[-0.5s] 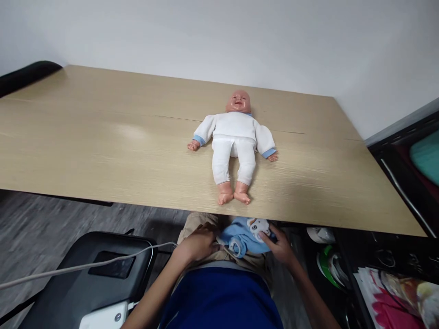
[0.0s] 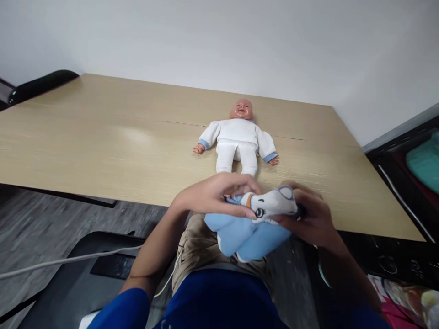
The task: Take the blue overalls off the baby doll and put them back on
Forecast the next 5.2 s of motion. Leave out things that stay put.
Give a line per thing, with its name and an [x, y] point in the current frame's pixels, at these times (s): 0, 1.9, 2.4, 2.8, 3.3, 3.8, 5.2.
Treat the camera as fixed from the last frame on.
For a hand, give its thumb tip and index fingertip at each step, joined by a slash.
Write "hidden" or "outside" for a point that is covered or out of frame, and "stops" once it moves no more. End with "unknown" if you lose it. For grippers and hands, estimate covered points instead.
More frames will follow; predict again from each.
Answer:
blue overalls: [251, 225] [242, 147] [244, 142] [247, 141] [246, 164] [241, 179] [228, 182]
left hand: [255, 222]/[259, 197] [239, 138]/[234, 136] [245, 129]/[233, 134] [238, 138]/[229, 131] [236, 183]/[230, 181] [232, 180]/[230, 174] [216, 187]/[214, 182]
right hand: [265, 219]/[272, 212] [251, 165]/[243, 157] [256, 162]/[248, 159] [256, 147]/[245, 146] [245, 180]/[241, 169] [246, 181]/[246, 176] unknown

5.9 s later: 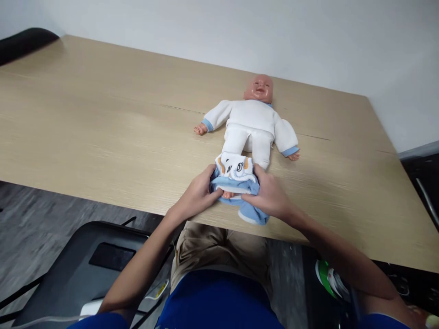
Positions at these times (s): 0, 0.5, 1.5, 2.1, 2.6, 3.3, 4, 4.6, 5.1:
blue overalls: [237, 184] [244, 171] [253, 177] [256, 179] [257, 178] [260, 176] [262, 169] [260, 169] [259, 183]
left hand: [224, 187]/[223, 177] [231, 170]/[227, 168] [239, 148]/[235, 133] [273, 170]/[265, 165] [259, 179]/[267, 172] [271, 170]/[278, 167] [244, 185]/[261, 176] [256, 182]/[266, 172] [258, 180]/[267, 168]
right hand: [240, 193]/[239, 173] [246, 184]/[246, 169] [266, 173]/[268, 172] [266, 191]/[267, 185] [271, 188]/[276, 186] [274, 184]/[272, 186] unknown

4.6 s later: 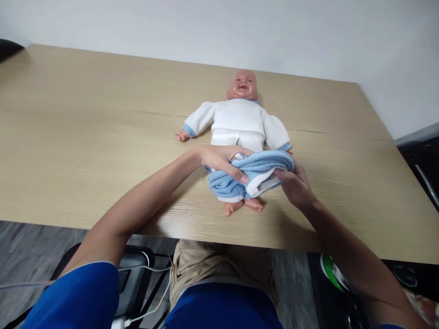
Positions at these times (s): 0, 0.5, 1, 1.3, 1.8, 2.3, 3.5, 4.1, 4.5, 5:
blue overalls: [250, 175] [251, 189] [248, 199] [246, 202] [245, 199] [246, 189] [237, 171] [234, 172] [234, 164] [235, 161]
left hand: [245, 192]/[256, 178] [249, 187]/[258, 172] [241, 195]/[257, 177] [239, 199]/[257, 174] [251, 205]/[256, 174] [248, 191]/[262, 178] [221, 152]/[218, 149] [218, 150]/[216, 149] [226, 132]/[218, 134] [226, 128]/[219, 126]
right hand: [268, 169]/[265, 166] [259, 197]/[258, 182] [256, 212]/[263, 217] [258, 215]/[262, 214] [254, 207]/[259, 200] [266, 192]/[270, 184] [262, 157]/[261, 158] [263, 161]/[262, 162] [256, 144]/[259, 146] [257, 140]/[260, 150]

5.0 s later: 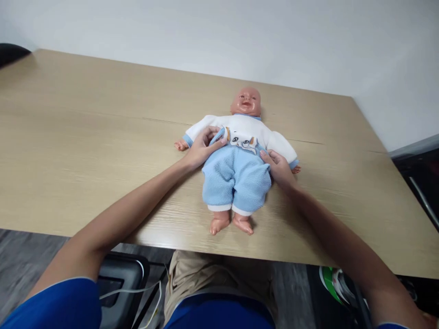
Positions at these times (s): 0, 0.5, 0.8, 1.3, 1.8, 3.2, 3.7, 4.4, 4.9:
blue overalls: [237, 170] [239, 171] [241, 177] [241, 177] [241, 176] [246, 167] [246, 172] stops
baby doll: [241, 145] [241, 147] [244, 152] [243, 154] [244, 153] [247, 151] [247, 154] stops
left hand: [230, 138]/[222, 135] [216, 151]/[211, 154] [214, 142]/[206, 151] [226, 146]/[221, 148] [220, 148]/[215, 153] [214, 158]/[220, 153] [221, 148]/[218, 150] [220, 140]/[217, 145] [220, 146]/[217, 152]
right hand: [259, 150]/[261, 160] [266, 161]/[269, 165] [267, 157]/[269, 161] [269, 150]/[274, 153] [268, 159]/[266, 161] unknown

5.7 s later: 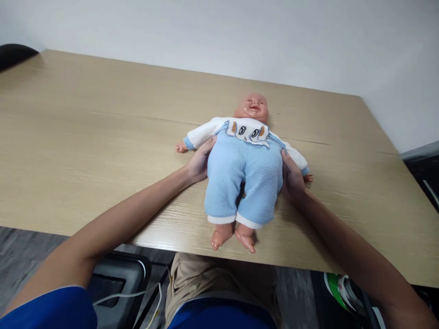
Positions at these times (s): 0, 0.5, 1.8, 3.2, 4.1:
left hand: [221, 136]/[224, 140] [221, 136]/[222, 140] [219, 133]/[217, 136] [209, 144]/[210, 138] [211, 115]/[211, 126]
right hand: [279, 149]/[272, 151] [277, 149]/[271, 150] [274, 137]/[283, 151] [221, 123]/[217, 115] [224, 128]/[237, 131]

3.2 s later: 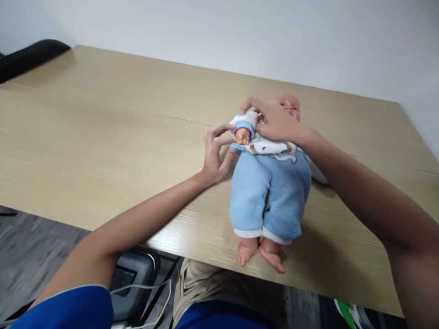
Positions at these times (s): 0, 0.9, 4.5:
left hand: [234, 151]/[234, 143] [235, 118]/[232, 129] [258, 127]/[256, 127]
right hand: [246, 127]/[241, 118] [250, 134]/[262, 137] [270, 142]/[281, 146]

